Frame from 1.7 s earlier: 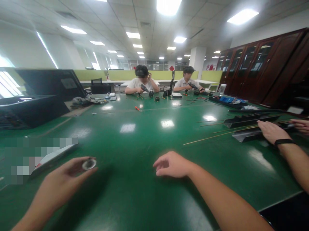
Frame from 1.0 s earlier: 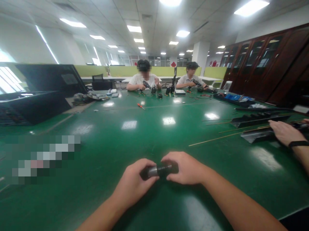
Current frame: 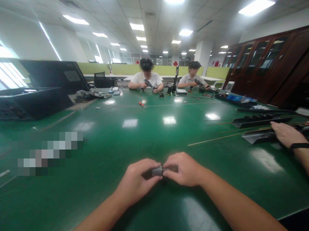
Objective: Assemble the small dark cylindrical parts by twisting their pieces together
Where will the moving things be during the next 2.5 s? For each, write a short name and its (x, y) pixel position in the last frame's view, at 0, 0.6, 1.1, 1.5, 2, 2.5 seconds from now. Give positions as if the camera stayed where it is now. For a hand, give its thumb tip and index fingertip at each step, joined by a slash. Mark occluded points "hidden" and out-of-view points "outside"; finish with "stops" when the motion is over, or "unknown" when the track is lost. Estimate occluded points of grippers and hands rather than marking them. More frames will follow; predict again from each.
left hand: (160, 176)/(161, 169) (159, 175)/(160, 168) (158, 173)/(159, 166) (158, 173)/(158, 165) (157, 172)/(157, 164) (156, 171)/(157, 163)
right hand: (164, 175)/(163, 174) (166, 174)/(165, 172) (166, 173)/(165, 171) (166, 172)/(165, 170) (168, 170)/(166, 168) (168, 169)/(167, 167)

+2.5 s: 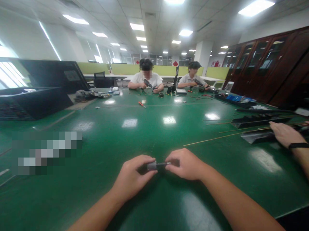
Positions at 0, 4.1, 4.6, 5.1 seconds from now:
small dark cylindrical part with silver band: (155, 166) (38, 209) (38, 209) (120, 162)
right hand: (167, 168)/(166, 167) (167, 179)/(158, 160) (167, 180)/(158, 161) (166, 175)/(158, 154)

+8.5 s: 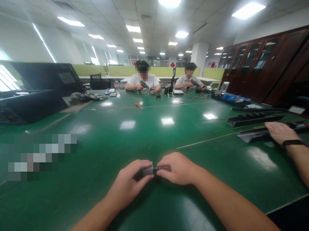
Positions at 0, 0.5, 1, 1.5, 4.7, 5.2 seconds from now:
right hand: (158, 174)/(159, 174) (159, 172)/(159, 171) (160, 169)/(161, 170) (161, 168)/(160, 168) (163, 202)/(151, 184) (163, 203)/(151, 184)

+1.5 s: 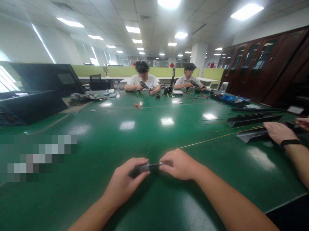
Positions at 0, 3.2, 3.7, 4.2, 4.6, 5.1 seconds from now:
right hand: (160, 168)/(160, 168) (162, 202)/(151, 184) (162, 202)/(151, 184) (161, 172)/(158, 165) (163, 172)/(159, 156) (157, 176)/(156, 167)

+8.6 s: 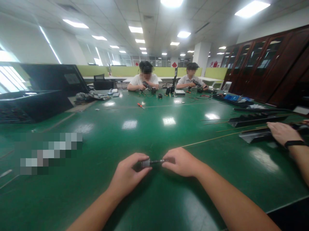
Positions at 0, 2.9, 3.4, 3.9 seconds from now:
small dark cylindrical part with silver band: (149, 163) (32, 216) (32, 216) (109, 163)
right hand: (163, 166)/(163, 164) (157, 176)/(155, 169) (157, 178)/(155, 170) (160, 168)/(157, 163)

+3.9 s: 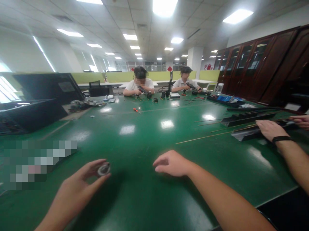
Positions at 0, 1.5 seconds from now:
small dark cylindrical part with silver band: (103, 169) (142, 157)
left hand: (117, 172)/(113, 161) (145, 168)/(144, 162)
right hand: (155, 172)/(152, 166) (152, 173)/(149, 156)

